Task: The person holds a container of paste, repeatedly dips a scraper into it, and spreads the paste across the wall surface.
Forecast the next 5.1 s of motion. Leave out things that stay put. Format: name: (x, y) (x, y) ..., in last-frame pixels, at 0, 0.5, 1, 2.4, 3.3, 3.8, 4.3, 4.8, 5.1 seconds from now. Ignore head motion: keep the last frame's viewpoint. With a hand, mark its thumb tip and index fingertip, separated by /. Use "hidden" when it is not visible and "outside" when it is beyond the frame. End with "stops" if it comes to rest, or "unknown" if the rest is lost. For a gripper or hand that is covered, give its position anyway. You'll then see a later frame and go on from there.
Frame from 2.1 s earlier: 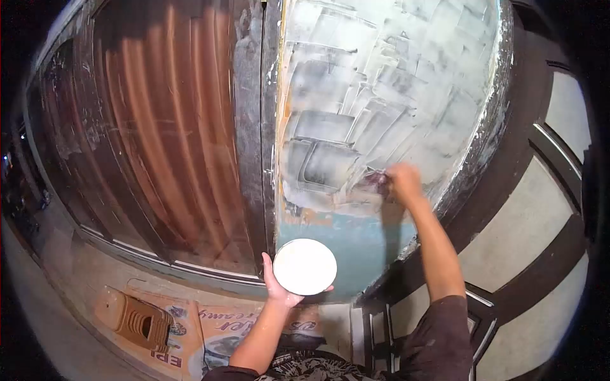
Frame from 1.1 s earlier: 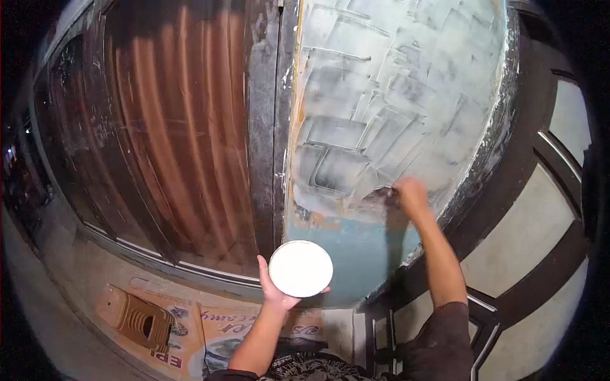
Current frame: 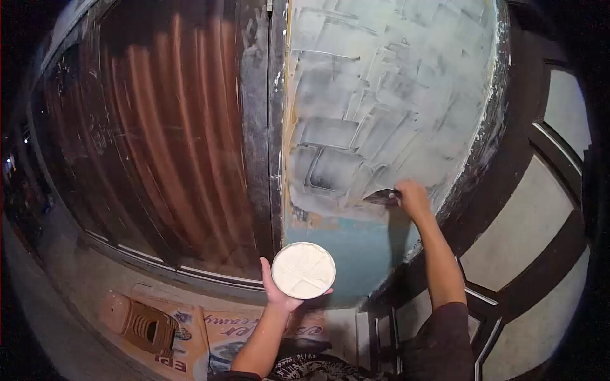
round tub of white paste: (303, 271) (305, 268) (292, 271) (305, 270) (351, 265) (363, 268) stops
red plastic scraper: (384, 197) (365, 211) (361, 210) (403, 160) (392, 212) (419, 194) (443, 155) (443, 165) (425, 200)
left hand: (259, 257)/(303, 247) (259, 256)/(305, 244) (247, 261)/(291, 247) (262, 261)/(305, 247) (308, 260)/(346, 243) (323, 262)/(358, 245) unknown
right hand: (397, 194)/(398, 191) (379, 207)/(379, 204) (376, 206)/(376, 201) (415, 161)/(419, 156) (405, 207)/(404, 204) (431, 192)/(433, 187) (454, 155)/(457, 150) (456, 158)/(458, 158) (437, 198)/(438, 194)

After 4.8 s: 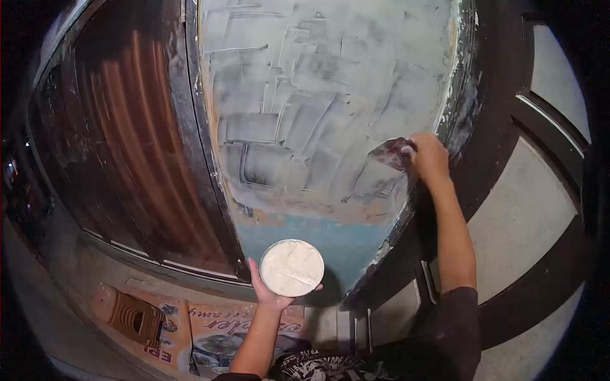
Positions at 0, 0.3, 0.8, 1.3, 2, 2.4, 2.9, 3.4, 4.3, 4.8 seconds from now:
round tub of white paste: (292, 268) (290, 267) (291, 265) (293, 262) (295, 257) (285, 253) (263, 247) (263, 244) (262, 246) (257, 254)
red plastic scraper: (393, 153) (373, 196) (417, 106) (399, 117) (404, 85) (362, 171) (390, 90) (392, 68) (380, 112) (280, 245)
left hand: (247, 258)/(289, 244) (247, 258)/(289, 244) (246, 257)/(287, 242) (250, 253)/(290, 238) (251, 249)/(292, 235) (242, 244)/(282, 232) (221, 236)/(262, 224) (221, 233)/(262, 222) (218, 231)/(263, 221) (219, 234)/(263, 231)
right hand: (409, 145)/(413, 145) (389, 194)/(391, 189) (431, 103)/(438, 96) (414, 108)/(418, 105) (419, 77)/(424, 71) (382, 160)/(378, 158) (408, 86)/(413, 79) (409, 61)/(415, 57) (393, 123)/(393, 114) (290, 234)/(287, 229)

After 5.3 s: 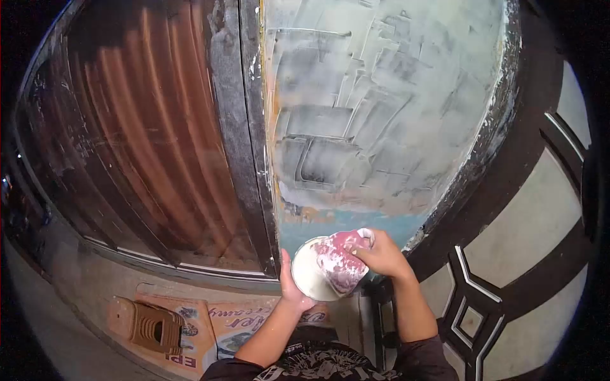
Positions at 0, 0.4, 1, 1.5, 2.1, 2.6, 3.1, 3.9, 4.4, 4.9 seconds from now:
round tub of white paste: (323, 269) (320, 279) (317, 282) (318, 281) (324, 271) (328, 254) (314, 241) (293, 254) (288, 257) (286, 259)
red plastic scraper: (343, 258) (334, 268) (335, 271) (338, 266) (345, 257) (345, 227) (322, 180) (336, 161) (338, 125) (322, 130)
left hand: (280, 249)/(324, 243) (278, 256)/(322, 253) (274, 257)/(321, 254) (275, 256)/(325, 254) (282, 249)/(326, 246) (285, 235)/(329, 226) (273, 228)/(314, 219) (251, 242)/(291, 233) (246, 245)/(288, 234) (243, 247)/(285, 236)
right hand: (350, 249)/(350, 243) (342, 261)/(345, 252) (341, 261)/(345, 254) (346, 257)/(348, 252) (350, 249)/(353, 243) (353, 222)/(355, 214) (330, 178)/(335, 173) (346, 159)/(353, 156) (346, 122)/(357, 118) (335, 127)/(345, 125)

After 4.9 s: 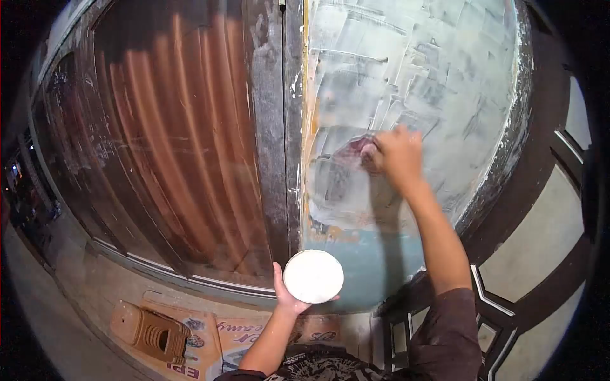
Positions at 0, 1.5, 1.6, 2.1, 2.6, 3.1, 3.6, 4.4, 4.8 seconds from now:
round tub of white paste: (314, 276) (335, 280) (340, 282) (353, 283) (366, 291) (375, 290) (376, 286) (389, 281) (390, 278)
red plastic scraper: (357, 151) (415, 151) (377, 204) (434, 136) (432, 134) (407, 190) (431, 194) (416, 224) (500, 105)
left hand: (272, 263)/(314, 253) (293, 271)/(333, 257) (297, 273)/(336, 259) (309, 279)/(346, 261) (325, 291)/(358, 270) (336, 290)/(369, 268) (337, 287)/(371, 266) (354, 276)/(384, 260) (356, 274)/(383, 257)
right hand: (370, 149)/(379, 147) (421, 151)/(427, 142) (387, 202)/(394, 198) (444, 139)/(451, 130) (441, 131)/(447, 121) (413, 190)/(419, 187) (437, 193)/(441, 184) (423, 223)/(426, 218) (510, 99)/(514, 93)

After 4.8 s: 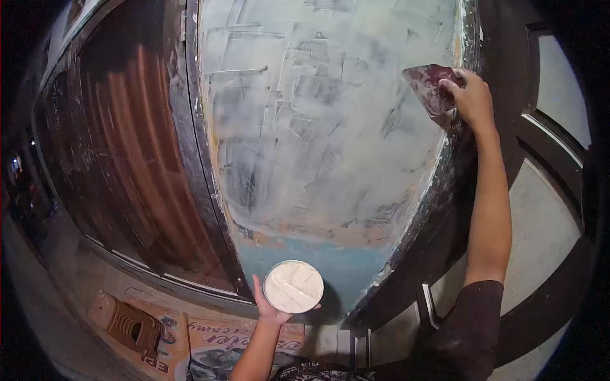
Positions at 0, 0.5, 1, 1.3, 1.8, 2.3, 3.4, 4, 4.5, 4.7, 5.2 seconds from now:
round tub of white paste: (294, 287) (304, 283) (309, 278) (307, 276) (290, 277) (261, 286) (243, 289) (238, 286) stops
red plastic scraper: (433, 90) (405, 120) (381, 167) (449, 79) (329, 262) (294, 283) (243, 300) (232, 293) (232, 296) (233, 296) (238, 296)
left hand: (251, 276)/(291, 264) (263, 271)/(301, 262) (268, 263)/(310, 256) (265, 260)/(307, 254) (250, 254)/(295, 251) (227, 260)/(271, 264) (210, 262)/(251, 269) (206, 258)/(248, 265) stops
right hand: (444, 80)/(453, 73) (416, 113)/(420, 105) (393, 163)/(396, 152) (461, 76)/(470, 76) (345, 253)/(347, 240) (309, 295)/(307, 269) (257, 324)/(239, 307) (241, 317)/(226, 301) (239, 315)/(229, 301) (242, 318)/(230, 302) (250, 318)/(237, 303)

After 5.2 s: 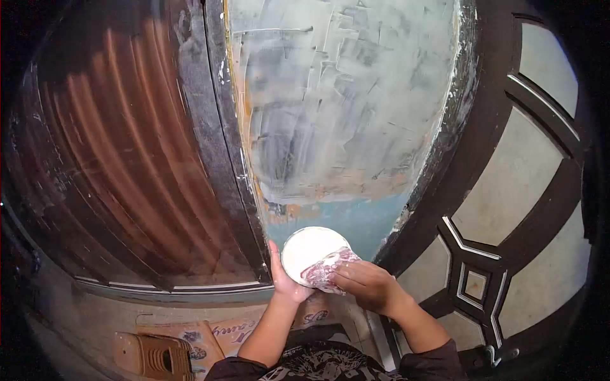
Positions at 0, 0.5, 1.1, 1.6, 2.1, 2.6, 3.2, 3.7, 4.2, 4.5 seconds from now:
round tub of white paste: (315, 257) (319, 255) (319, 253) (332, 255) (352, 242) (343, 227) (326, 222) (327, 222) (325, 220) hidden
red plastic scraper: (329, 271) (335, 269) (356, 243) (364, 239) (401, 206) (406, 168) (397, 181) (384, 185) (361, 188) (379, 175)
left hand: (267, 242)/(314, 232) (269, 240)/(317, 230) (269, 238)/(320, 226) (287, 239)/(333, 231) (310, 230)/(353, 221) (301, 213)/(342, 205) (293, 192)/(334, 205) stops
right hand: (348, 288)/(334, 277) (355, 284)/(341, 275) (372, 253)/(366, 240) (374, 241)/(362, 229) (408, 212)/(402, 203) (396, 180)/(412, 164) (383, 192)/(404, 178) (368, 197)/(390, 180) (350, 203)/(367, 183) (367, 189)/(385, 170)

